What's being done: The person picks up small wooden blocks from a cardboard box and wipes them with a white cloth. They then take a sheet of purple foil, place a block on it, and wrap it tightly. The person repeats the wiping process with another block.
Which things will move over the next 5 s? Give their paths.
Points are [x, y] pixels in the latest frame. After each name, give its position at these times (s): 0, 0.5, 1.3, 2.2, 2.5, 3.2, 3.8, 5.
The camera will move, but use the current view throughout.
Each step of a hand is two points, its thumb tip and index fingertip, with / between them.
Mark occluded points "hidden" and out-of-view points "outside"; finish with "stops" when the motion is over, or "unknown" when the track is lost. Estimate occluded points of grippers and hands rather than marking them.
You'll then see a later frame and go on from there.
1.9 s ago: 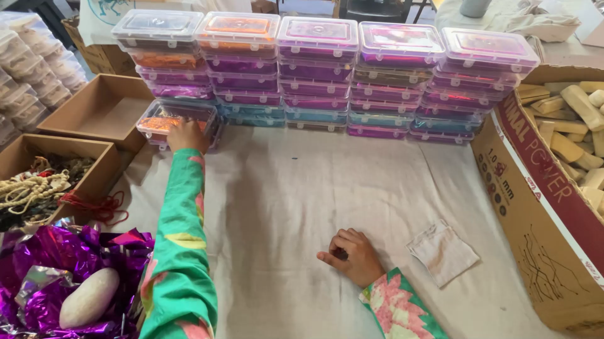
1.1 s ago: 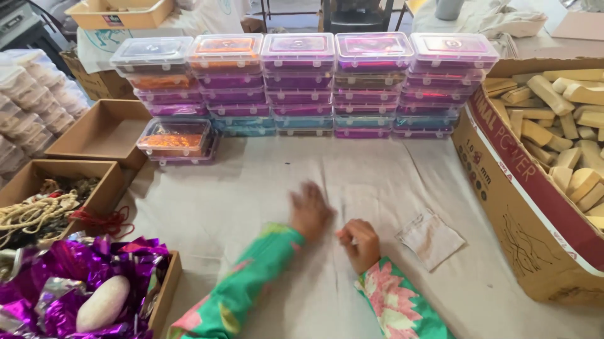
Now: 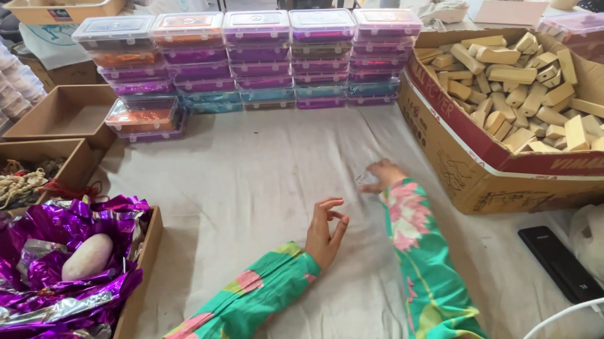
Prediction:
white cloth: [368, 179] [342, 193] [356, 235] [355, 253] [355, 251] [357, 249] [359, 262] [361, 249]
left hand: [347, 218]/[339, 202] [346, 219]/[324, 192] [352, 240]/[355, 230] [351, 251]/[348, 245] [349, 251]/[351, 248] [355, 249]/[352, 241] [350, 259]/[347, 255] [356, 251]/[357, 244]
right hand: [361, 190]/[366, 168] [360, 188]/[351, 181] [498, 90]/[496, 81] [471, 134]/[481, 112] [528, 70]/[554, 35] outside [512, 135]/[530, 90] [467, 126]/[472, 112]

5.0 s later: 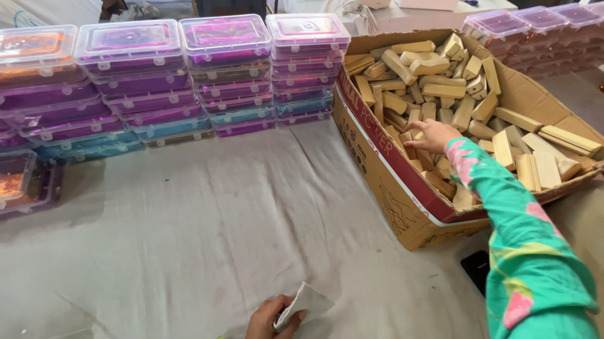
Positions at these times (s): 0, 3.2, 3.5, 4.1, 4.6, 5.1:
white cloth: [305, 305] [335, 327] [305, 316] [249, 304] [288, 255] [274, 269]
left hand: [298, 315]/[298, 307] [310, 338]/[311, 327] [300, 325]/[301, 314] [264, 303]/[258, 297] [284, 293]/[256, 266] [258, 296]/[241, 265]
right hand: [403, 146]/[408, 128] [414, 140]/[410, 134] [432, 110]/[414, 108] [246, 338]/[227, 286] [307, 258]/[293, 247] [283, 276]/[281, 264]

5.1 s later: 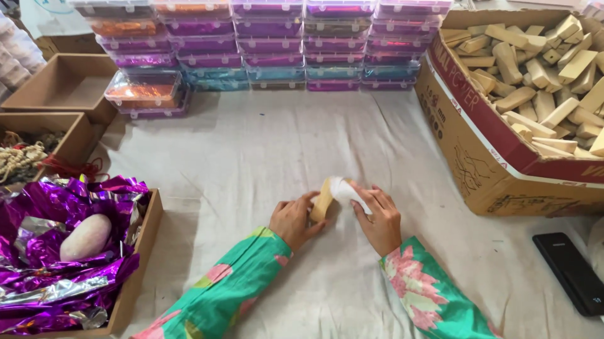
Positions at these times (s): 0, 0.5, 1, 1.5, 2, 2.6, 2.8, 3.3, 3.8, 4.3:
white cloth: [347, 193] [345, 199] [354, 187] [344, 196] [324, 212] [343, 193] [330, 211] [321, 212] [335, 203] [349, 190]
plain wooden block: [323, 200] [329, 208] [334, 206] [328, 208] [336, 204] [329, 209] [336, 205] [336, 205] [333, 207] [331, 207]
right hand: [354, 202]/[355, 188] [358, 219]/[352, 211] [357, 216]/[342, 199] [353, 217]/[337, 201] [342, 228]/[324, 216] [348, 223]/[335, 209] [343, 225]/[330, 213] [338, 232]/[320, 217] [344, 224]/[325, 208] [354, 215]/[338, 199]

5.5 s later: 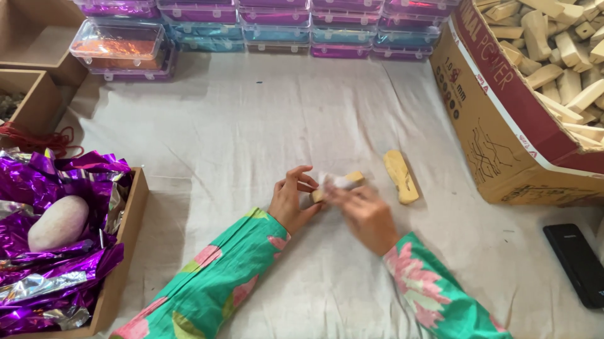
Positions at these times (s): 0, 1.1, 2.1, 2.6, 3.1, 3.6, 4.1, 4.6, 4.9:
white cloth: [335, 185] [341, 177] [329, 188] [357, 167] [363, 165] [353, 167] [350, 165] [342, 182] [356, 165]
left hand: [320, 205]/[311, 169] [321, 205]/[311, 174] [319, 208]/[313, 174] [321, 207]/[316, 178] [320, 198]/[322, 183] [325, 208]/[318, 177] stops
right hand: [349, 206]/[330, 193] [355, 197]/[337, 181] [345, 210]/[328, 196] [362, 193]/[345, 174] [378, 181]/[364, 163] [365, 192]/[350, 177] [364, 192]/[349, 174] [356, 198]/[339, 179] [364, 191]/[349, 172]

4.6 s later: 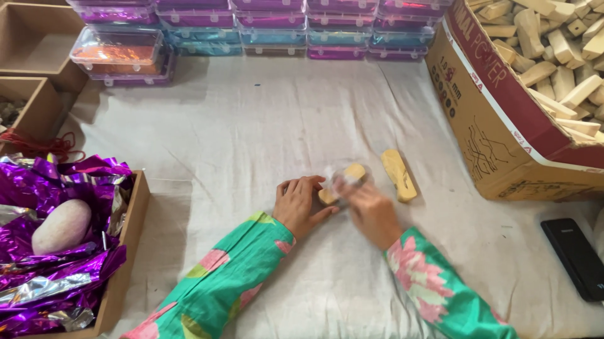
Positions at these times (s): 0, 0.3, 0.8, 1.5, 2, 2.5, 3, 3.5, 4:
white cloth: [342, 184] [355, 166] [361, 160] [340, 181] [361, 162] [354, 165] [343, 179] [331, 186] [343, 173]
left hand: [332, 210]/[319, 179] [331, 204]/[319, 178] [335, 203]/[322, 182] [333, 206]/[322, 186] [334, 203]/[324, 186] [327, 198]/[321, 177] stops
right hand: [356, 199]/[338, 181] [363, 192]/[348, 173] [369, 187]/[355, 167] [355, 200]/[340, 185] [371, 188]/[357, 171] [366, 192]/[352, 176] [361, 193]/[344, 180] [348, 202]/[332, 188] [355, 195]/[337, 181]

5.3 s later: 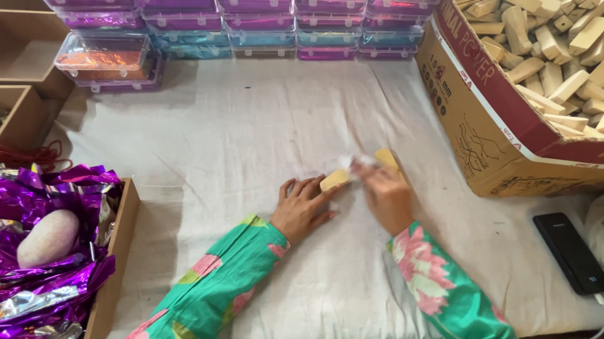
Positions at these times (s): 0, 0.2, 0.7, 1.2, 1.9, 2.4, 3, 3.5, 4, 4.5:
white cloth: [354, 165] [344, 170] [329, 185] [338, 180] [329, 184] [329, 185] [343, 180] [335, 187] [380, 159] [333, 192]
plain wooden block: [339, 178] [334, 184] [342, 177] [338, 178] [337, 181] [337, 182] [343, 206] [343, 194] [298, 159] [291, 160]
wooden block with dark streak: [390, 166] [390, 166] [390, 166] [390, 166] [390, 166] [390, 166] [390, 166] [390, 166] [356, 176] [324, 187]
left hand: [331, 212]/[334, 182] [328, 207]/[324, 186] [325, 203]/[315, 180] [322, 200]/[312, 183] [313, 199]/[310, 177] [314, 199]/[312, 172] [339, 226]/[324, 192] [329, 212]/[317, 189] [303, 182]/[284, 160] [325, 203]/[312, 170]
right hand: [362, 187]/[348, 173] [361, 192]/[346, 177] [348, 202]/[332, 188] [352, 201]/[335, 184] [349, 203]/[336, 191] [345, 202]/[334, 196] [360, 190]/[346, 179] [348, 199]/[338, 192] [381, 176]/[385, 157] [354, 203]/[331, 188]

